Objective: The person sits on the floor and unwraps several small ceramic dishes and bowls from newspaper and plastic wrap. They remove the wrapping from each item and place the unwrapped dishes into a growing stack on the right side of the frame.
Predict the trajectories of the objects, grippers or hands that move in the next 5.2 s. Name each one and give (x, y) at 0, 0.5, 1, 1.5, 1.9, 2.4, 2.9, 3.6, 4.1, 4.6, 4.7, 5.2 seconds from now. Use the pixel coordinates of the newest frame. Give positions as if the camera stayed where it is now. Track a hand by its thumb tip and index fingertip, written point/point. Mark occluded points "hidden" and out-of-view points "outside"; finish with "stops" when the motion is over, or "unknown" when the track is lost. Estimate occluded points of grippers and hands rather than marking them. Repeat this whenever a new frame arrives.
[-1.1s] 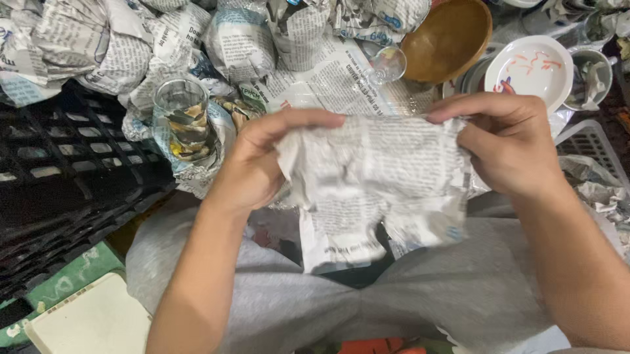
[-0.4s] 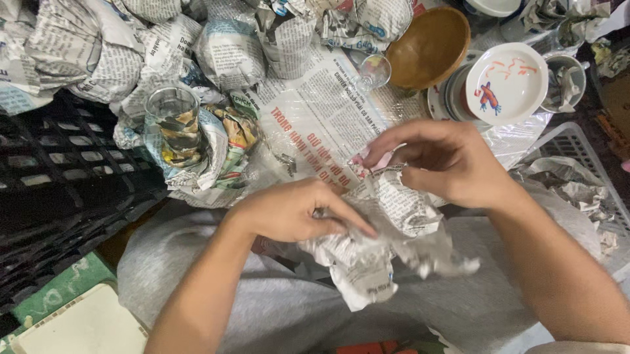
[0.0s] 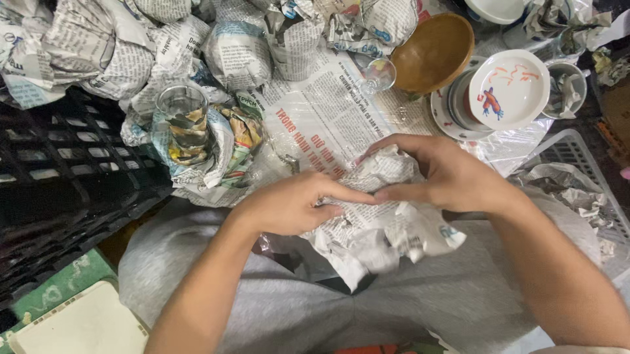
crumpled piece of newspaper: (379, 216) (376, 179) (360, 150) (349, 117) (360, 148) (383, 147) (363, 146) (365, 172) (380, 163) (386, 179) (392, 185) (404, 157)
left hand: (340, 216)/(374, 204) (346, 196)/(360, 173) (330, 164)/(345, 144) (345, 155)/(345, 141) (352, 173)/(362, 159) (319, 129)/(309, 109) (354, 174)/(355, 129) (357, 184)/(344, 171) (366, 182)/(370, 163) (351, 178)/(359, 166) (351, 179)/(359, 168) (361, 162)/(370, 154)
right hand: (382, 200)/(368, 158) (400, 169)/(393, 143) (362, 209)/(355, 186) (350, 183)/(370, 118) (364, 153)/(363, 135) (393, 138)/(396, 107) (375, 175)/(387, 114) (378, 173)/(369, 150) (401, 165)/(394, 146) (380, 194)/(366, 169) (383, 199)/(368, 178) (393, 165)/(392, 144)

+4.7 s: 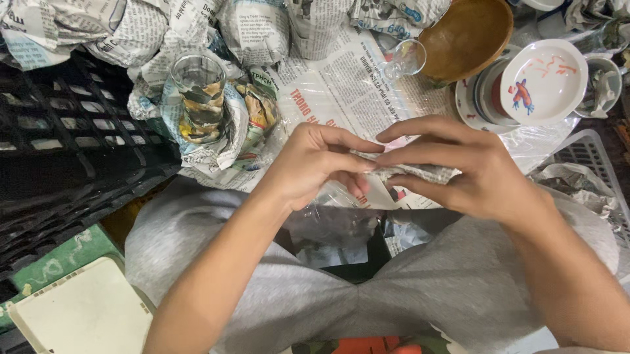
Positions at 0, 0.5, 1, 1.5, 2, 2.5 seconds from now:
crumpled piece of newspaper: (408, 170) (425, 141) (428, 52) (407, 50) (413, 49) (415, 47)
left hand: (364, 162)/(373, 152) (378, 144)/(387, 137) (377, 143)/(384, 127) (384, 158)/(387, 139) (385, 167)/(387, 146) (381, 168)/(385, 140)
right hand: (398, 185)/(385, 161) (412, 149)/(413, 127) (426, 56)/(420, 45) (407, 59)/(400, 43) (422, 58)/(409, 49) (414, 60)/(405, 37)

